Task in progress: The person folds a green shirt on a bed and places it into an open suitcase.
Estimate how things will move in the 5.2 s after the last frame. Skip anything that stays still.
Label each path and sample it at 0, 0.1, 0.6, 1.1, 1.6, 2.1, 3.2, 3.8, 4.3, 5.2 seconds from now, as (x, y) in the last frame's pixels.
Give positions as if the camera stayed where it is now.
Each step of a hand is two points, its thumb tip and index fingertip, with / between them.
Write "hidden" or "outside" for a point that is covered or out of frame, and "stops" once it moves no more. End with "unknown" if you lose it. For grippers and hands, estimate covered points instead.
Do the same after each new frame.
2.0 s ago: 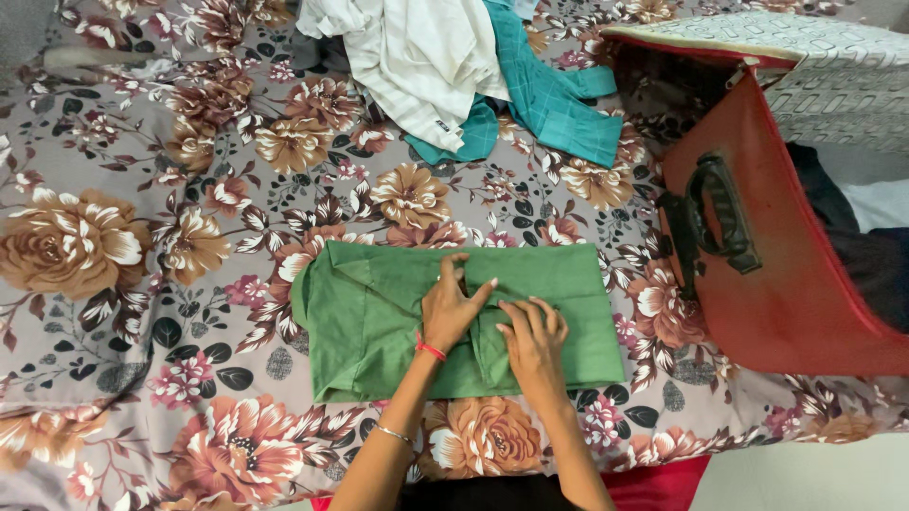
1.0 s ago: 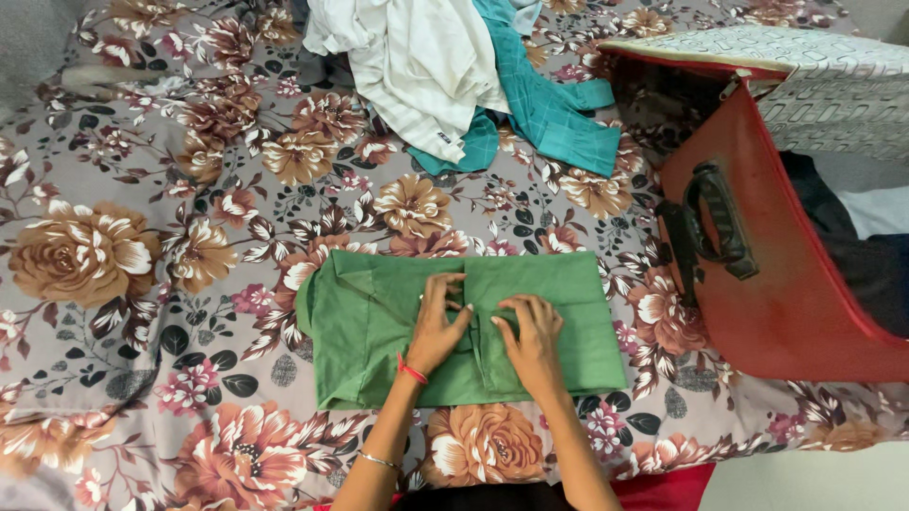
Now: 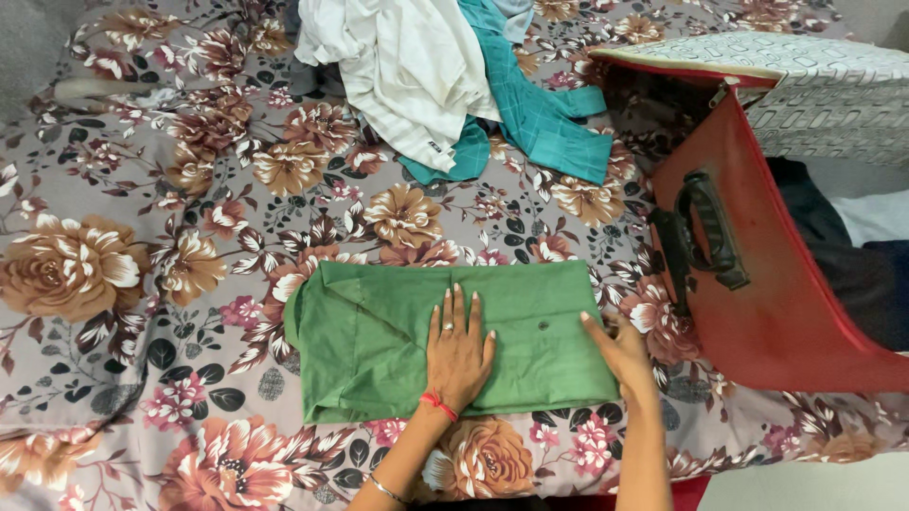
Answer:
green button-up shirt: (454, 339) (454, 339) (469, 337) (499, 338) (468, 342) (457, 336) (447, 342) (438, 340) (437, 329) (442, 339)
left hand: (491, 334)/(473, 296) (491, 336)/(473, 296) (502, 337)/(485, 296) (548, 348)/(547, 311) (436, 304)/(467, 284) (407, 319)/(415, 294) (440, 312)/(435, 277) (415, 327)/(384, 289) (423, 327)/(392, 289) (431, 400)/(443, 399)
right hand: (585, 319)/(591, 319) (580, 319)/(578, 319) (598, 319)/(589, 311) (589, 316)/(579, 305) (478, 306)/(474, 288) (466, 306)/(463, 286) (432, 372)/(452, 325) (443, 346)/(459, 304) (446, 327)/(465, 291) (445, 306)/(466, 267)

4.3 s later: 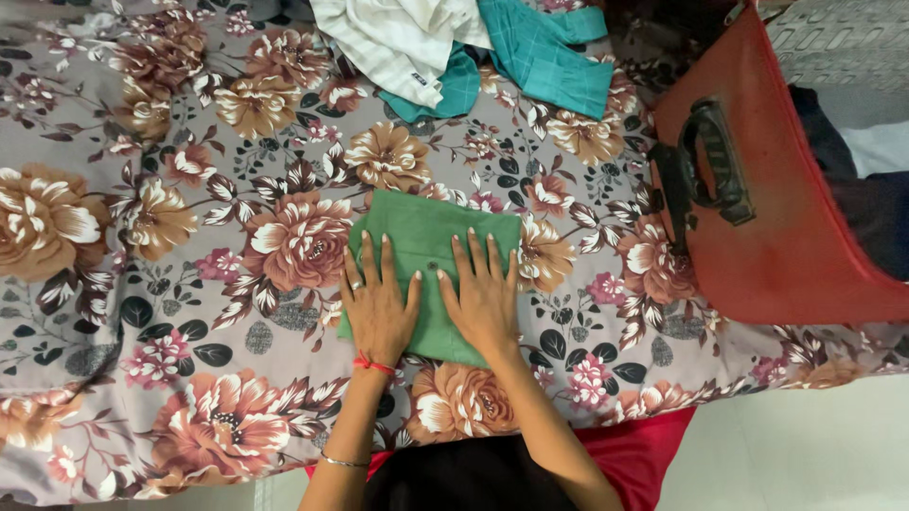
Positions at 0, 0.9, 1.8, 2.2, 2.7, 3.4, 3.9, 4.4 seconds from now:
green button-up shirt: (432, 278) (437, 288) (465, 256) (490, 272) (503, 267) (813, 132) outside (878, 123)
left hand: (417, 276)/(381, 239) (429, 349)/(442, 348) (398, 261)/(396, 237) (437, 256)/(432, 245) (458, 245)/(444, 216) (754, 87)/(739, 23) outside (905, 84)/outside
right hand: (441, 276)/(458, 237) (438, 254)/(459, 212) (514, 239)/(513, 224) (539, 255)/(534, 255) (539, 251)/(542, 233) (898, 131)/(900, 107) outside outside

